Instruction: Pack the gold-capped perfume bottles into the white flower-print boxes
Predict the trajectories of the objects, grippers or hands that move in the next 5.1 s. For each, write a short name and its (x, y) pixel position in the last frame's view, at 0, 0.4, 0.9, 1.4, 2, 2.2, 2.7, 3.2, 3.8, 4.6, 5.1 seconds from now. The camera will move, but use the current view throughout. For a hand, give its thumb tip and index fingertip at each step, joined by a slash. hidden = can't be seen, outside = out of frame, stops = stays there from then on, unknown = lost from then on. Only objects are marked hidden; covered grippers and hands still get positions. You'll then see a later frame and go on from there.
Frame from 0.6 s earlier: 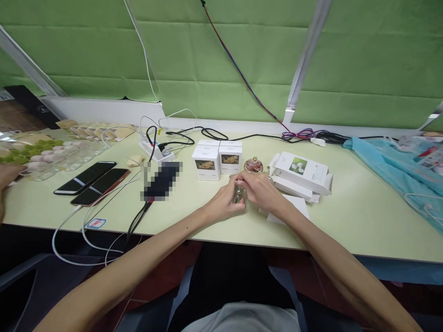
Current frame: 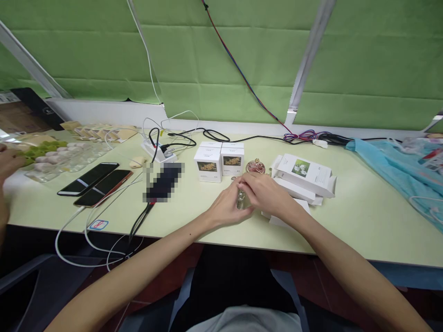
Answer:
clear glass perfume bottle: (241, 198) (237, 198) (234, 195) (235, 194) (236, 195) (234, 189) (234, 186) (235, 186) stops
flattened plain white box: (292, 211) (292, 211) (292, 211) (292, 211) (292, 211) (292, 211) (292, 211) (292, 211) (284, 212) (290, 227) (304, 250)
open white box with green flower print: (305, 171) (305, 171) (305, 171) (305, 171) (305, 171) (305, 171) (305, 171) (305, 171) (305, 171) (305, 171) (309, 179)
left hand: (252, 206)/(251, 181) (249, 202)/(250, 195) (247, 200)/(249, 191) (241, 207)/(246, 198) (242, 208)/(248, 197) (243, 200)/(244, 189) (238, 190)/(240, 180) (241, 188)/(241, 178) (248, 191)/(239, 169) (278, 230)/(272, 223) (293, 190)/(314, 182)
right hand: (243, 184)/(242, 188) (231, 187)/(241, 188) (234, 180)/(247, 196) (234, 181)/(250, 190) (235, 172)/(250, 189) (242, 163)/(255, 182) (246, 190)/(247, 192) (260, 190)/(260, 189) (278, 212)/(282, 205) (287, 265)/(277, 212) (340, 259)/(298, 228)

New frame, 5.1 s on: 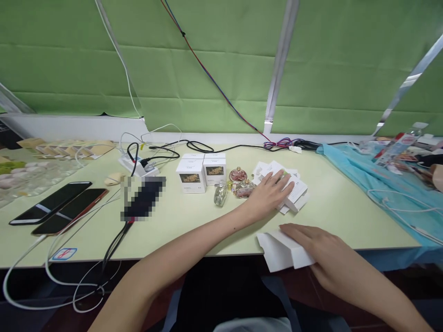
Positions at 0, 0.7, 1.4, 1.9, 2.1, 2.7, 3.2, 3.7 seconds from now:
flattened plain white box: (284, 251) (287, 169) (285, 175) stops
open white box with green flower print: (285, 184) (287, 194) (285, 193) (282, 208) stops
white box with yellow flower print: (192, 176) (192, 176) (192, 176) (192, 179) (193, 180) (191, 193) (222, 225) (228, 231)
left hand: (273, 195)/(291, 186) (280, 200)/(289, 193) (293, 204)/(288, 180) (197, 181)/(198, 167) (195, 181)/(198, 170) (192, 194)/(191, 184) (228, 206)/(212, 206) (231, 227)/(211, 223)
right hand: (317, 255)/(279, 231) (283, 170)/(280, 164) (270, 152)/(269, 152) (260, 231)/(277, 235) (251, 239)/(264, 241) (236, 228)/(234, 221) (210, 248)/(228, 195) (232, 243)/(228, 200)

